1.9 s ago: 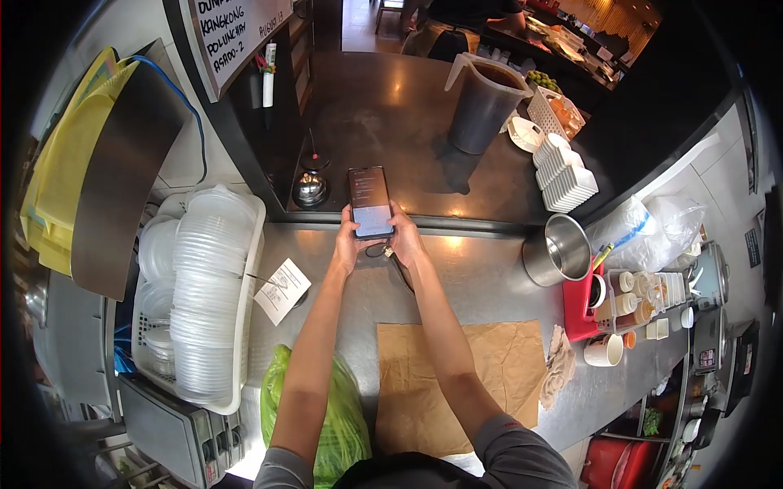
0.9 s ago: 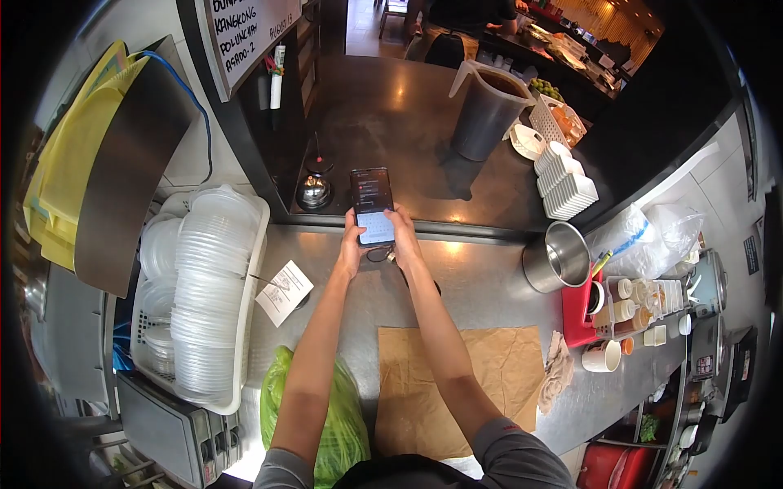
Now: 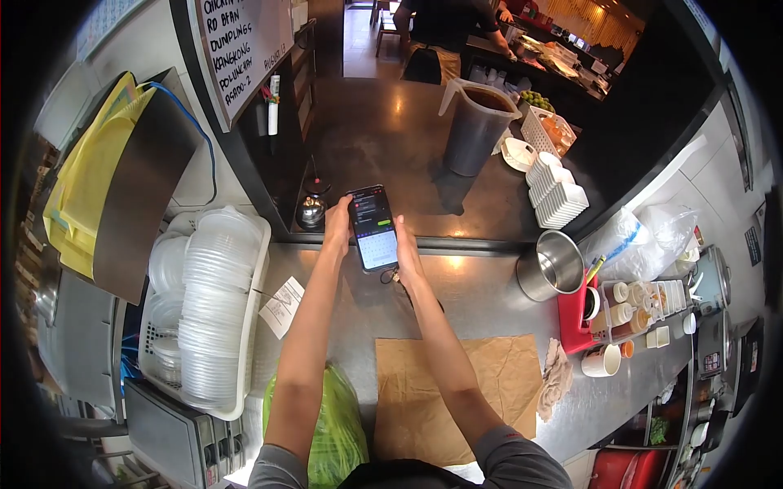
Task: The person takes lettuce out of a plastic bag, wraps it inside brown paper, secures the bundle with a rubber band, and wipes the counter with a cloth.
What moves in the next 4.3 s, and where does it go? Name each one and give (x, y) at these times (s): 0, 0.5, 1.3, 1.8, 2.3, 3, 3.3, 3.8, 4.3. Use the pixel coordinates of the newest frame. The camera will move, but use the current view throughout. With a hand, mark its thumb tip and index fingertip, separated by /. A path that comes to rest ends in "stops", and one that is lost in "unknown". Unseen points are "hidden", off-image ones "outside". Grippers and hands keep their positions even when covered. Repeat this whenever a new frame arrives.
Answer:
black smartphone with strap: (373, 227) (368, 232) (366, 227) (357, 227) (364, 224) (354, 196) stops
crumpled beige cloth: (554, 378) (554, 378) (554, 378) (554, 378) (554, 378) (554, 378) (554, 378) (554, 378) (578, 394)
left hand: (349, 195)/(360, 203) (340, 201)/(370, 206) (383, 217)/(351, 204) (374, 218)/(330, 205) (374, 217)/(329, 202) (260, 449)/(214, 400) outside/(311, 482) (441, 470)/(438, 445) (426, 467)/(423, 440)
right hand: (402, 216)/(383, 220) (375, 261)/(379, 224) (368, 269)/(380, 219) (362, 272)/(373, 222) (364, 255)/(374, 219) (352, 224)/(360, 211) (417, 396)/(414, 365) (447, 442)/(457, 414) (553, 402)/(568, 382)

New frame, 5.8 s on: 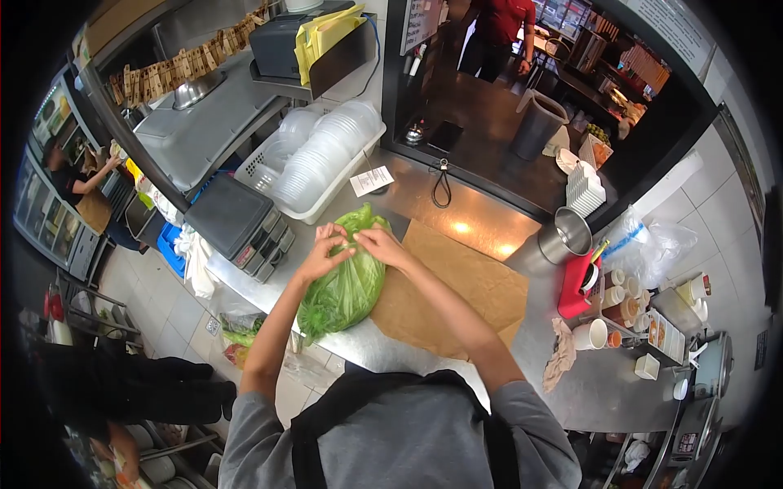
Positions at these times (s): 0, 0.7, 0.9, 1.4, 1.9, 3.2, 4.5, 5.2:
green plastic bag: (344, 276) (346, 273) (348, 273) (347, 281) (340, 284) (344, 266) (331, 264) (331, 264)
head of green lettuce: hidden (336, 251) (336, 251) (338, 238) (321, 227) (318, 205) (437, 325) (437, 325)
left hand: (353, 256)/(347, 252) (321, 303)/(313, 295) (310, 310)/(300, 304) (348, 239)/(327, 214) (331, 231)/(323, 207) (296, 163)/(297, 142) (442, 266)/(415, 213) (381, 260)/(364, 208)
right hand: (356, 240)/(360, 245) (389, 196)/(369, 180) (407, 195)/(392, 176) (396, 211)/(411, 194) (376, 241)/(396, 221) (427, 237)/(434, 227) (456, 270)/(470, 247) (422, 215)/(417, 215)

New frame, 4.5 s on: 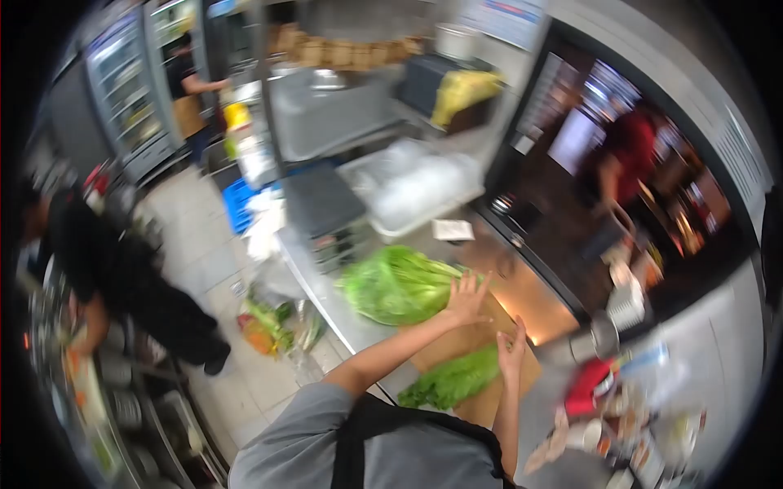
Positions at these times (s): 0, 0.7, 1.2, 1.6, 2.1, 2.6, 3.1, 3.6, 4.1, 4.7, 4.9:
green plastic bag: (391, 286) (391, 286) (418, 264) (428, 270) (437, 270) stops
large bunch of green lettuce: (414, 286) (455, 269) (359, 230) (296, 242) (323, 269) (489, 338) (453, 318) (471, 345) (475, 343) (489, 343) (481, 349)
left hand: (489, 325)/(486, 271) (444, 298)/(448, 249) (337, 226)/(338, 217) (234, 235)/(244, 218) (299, 258)/(297, 239) (501, 394)/(509, 357) (475, 388)/(486, 330) (494, 391)/(496, 339) (490, 387)/(488, 335) (508, 392)/(505, 338) (498, 391)/(491, 342)
right hand: (500, 332)/(519, 318) (485, 277)/(481, 275) (464, 273)/(458, 268) (486, 269)/(484, 266) (523, 280)/(529, 277) (546, 354)/(534, 343) (496, 357)/(520, 343) (507, 366)/(510, 361) (501, 362)/(500, 357) (520, 367)/(517, 362) (511, 368)/(509, 365)

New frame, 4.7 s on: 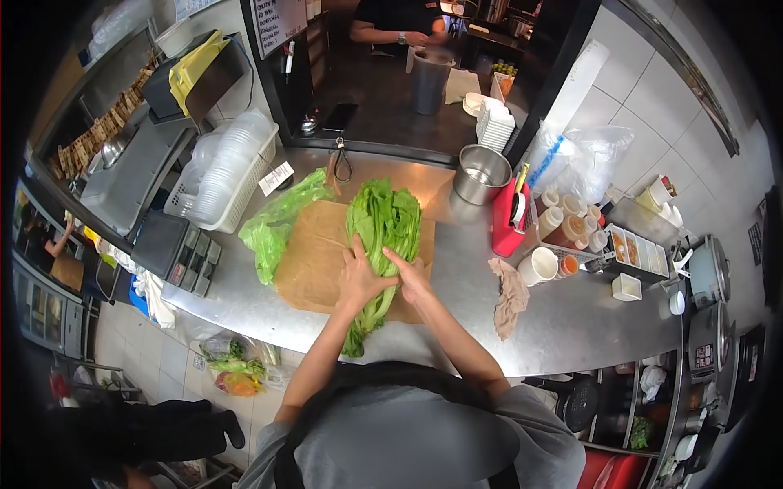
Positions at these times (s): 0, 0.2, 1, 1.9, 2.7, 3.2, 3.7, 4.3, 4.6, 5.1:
brown paper sheet: (352, 262) (352, 262) (344, 265) (353, 285) (354, 282) (357, 286) (357, 289) (359, 287) stops
head of green lettuce: (361, 328) (361, 328) (318, 317) (285, 344) (271, 334) (276, 336) (277, 334) (277, 306) stops
large bunch of green lettuce: (383, 244) (383, 253) (363, 264) (345, 300) (345, 294) (346, 290) hidden hidden hidden hidden
left hand: (396, 281)/(351, 235) (397, 285)/(354, 246) (377, 303)/(343, 248) (355, 315)/(371, 290) (356, 312)/(349, 288) (349, 312)/(351, 299) (355, 319)/(351, 301) (347, 298)/(332, 272) (342, 279)/(330, 271) (344, 330)/(343, 273)
right hand: (385, 250)/(389, 247) (385, 257)/(393, 254) (410, 295)/(405, 292) (358, 309)/(368, 300) (357, 284)/(359, 280) (354, 263)/(335, 263) (381, 325)/(363, 279) (376, 313)/(375, 281) (372, 297)/(372, 273) (376, 290)/(388, 277)

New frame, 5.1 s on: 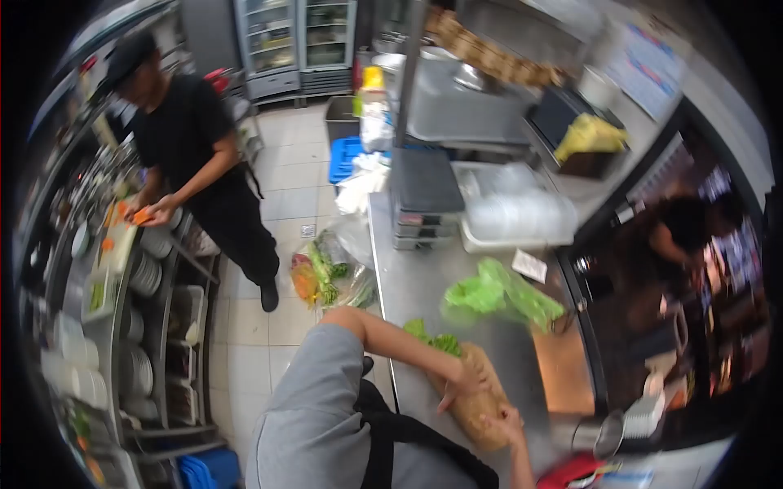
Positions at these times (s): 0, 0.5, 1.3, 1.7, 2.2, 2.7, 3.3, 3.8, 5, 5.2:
brown paper sheet: (475, 394) (462, 398) (449, 390) (466, 384) (455, 348) (448, 324) (454, 328) (472, 363) (414, 413) (434, 411)
head of green lettuce: (431, 340) (414, 344) (388, 340) (408, 322) (423, 314) (435, 311) (436, 311) (434, 315) (324, 379) (328, 368)
thin green rubber band: hidden hidden hidden hidden hidden hidden hidden hidden (451, 407) (466, 411)
left hand: (437, 410)/(486, 385) (424, 409)/(472, 394) (418, 392)/(462, 380) (434, 381)/(472, 368) (446, 367)/(483, 355) (444, 352)/(483, 343) (446, 357)/(487, 344) (447, 370)/(484, 351) (406, 429)/(430, 397) (404, 419)/(431, 391)
right hand: (480, 418)/(495, 421) (483, 399)/(483, 397) (466, 386)/(467, 384) (488, 361)/(490, 359) (604, 71)/(609, 70) (604, 76)/(614, 74) (616, 65)/(621, 64) (663, 152)/(657, 134) (446, 452)/(470, 403) (462, 450)/(491, 405)

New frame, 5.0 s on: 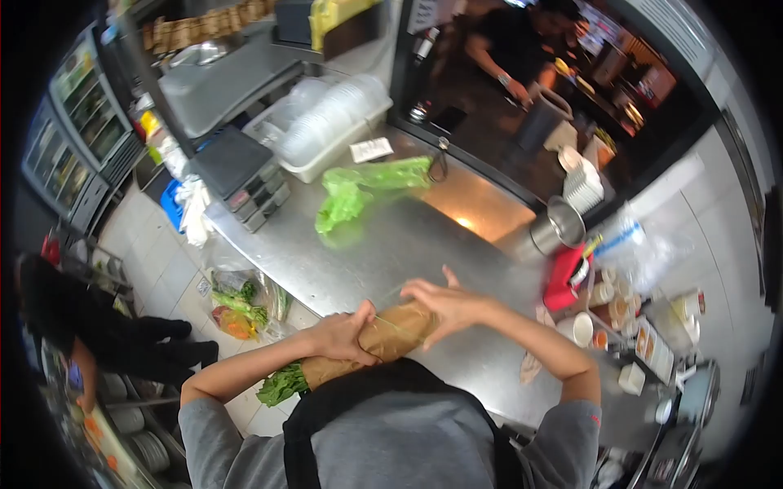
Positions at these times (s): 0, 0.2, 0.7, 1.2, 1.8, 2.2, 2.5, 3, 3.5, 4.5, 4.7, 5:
brown paper sheet: (367, 345) (379, 329) (352, 317) (338, 294) (335, 271) (240, 156) (222, 123) stops
green plastic bag: (361, 188) (361, 188) (361, 188) (361, 188) (361, 188) (361, 188) (361, 188) (361, 188) (381, 207) (364, 224) (375, 232) (387, 239)
head of green lettuce: (283, 384) (275, 373) (250, 345) (249, 337) (264, 334) (196, 253) (171, 161) (174, 173) stops
thin green rubber band: (391, 313) (407, 304) (385, 320) (381, 275) (322, 296) hidden hidden hidden hidden hidden hidden hidden
left hand: (376, 362)/(368, 320) (366, 357)/(361, 316) (339, 343)/(338, 305) (330, 305)/(325, 292) (326, 275)/(323, 273) (239, 175)/(220, 168) (222, 140)/(214, 120) (301, 178)/(305, 143) (352, 244)/(368, 217) (351, 209)/(359, 206) (359, 229)/(370, 229) (343, 235)/(357, 232)
right hand: (428, 351)/(405, 296) (440, 338)/(427, 282) (421, 343)/(415, 344) (428, 282)/(420, 298) (318, 326)/(321, 320) (359, 287)/(369, 242) (367, 291)/(377, 253) (384, 294)/(386, 273) (416, 199)/(423, 206) (368, 246)/(372, 218) (373, 239)/(380, 216) (388, 254)/(391, 231)

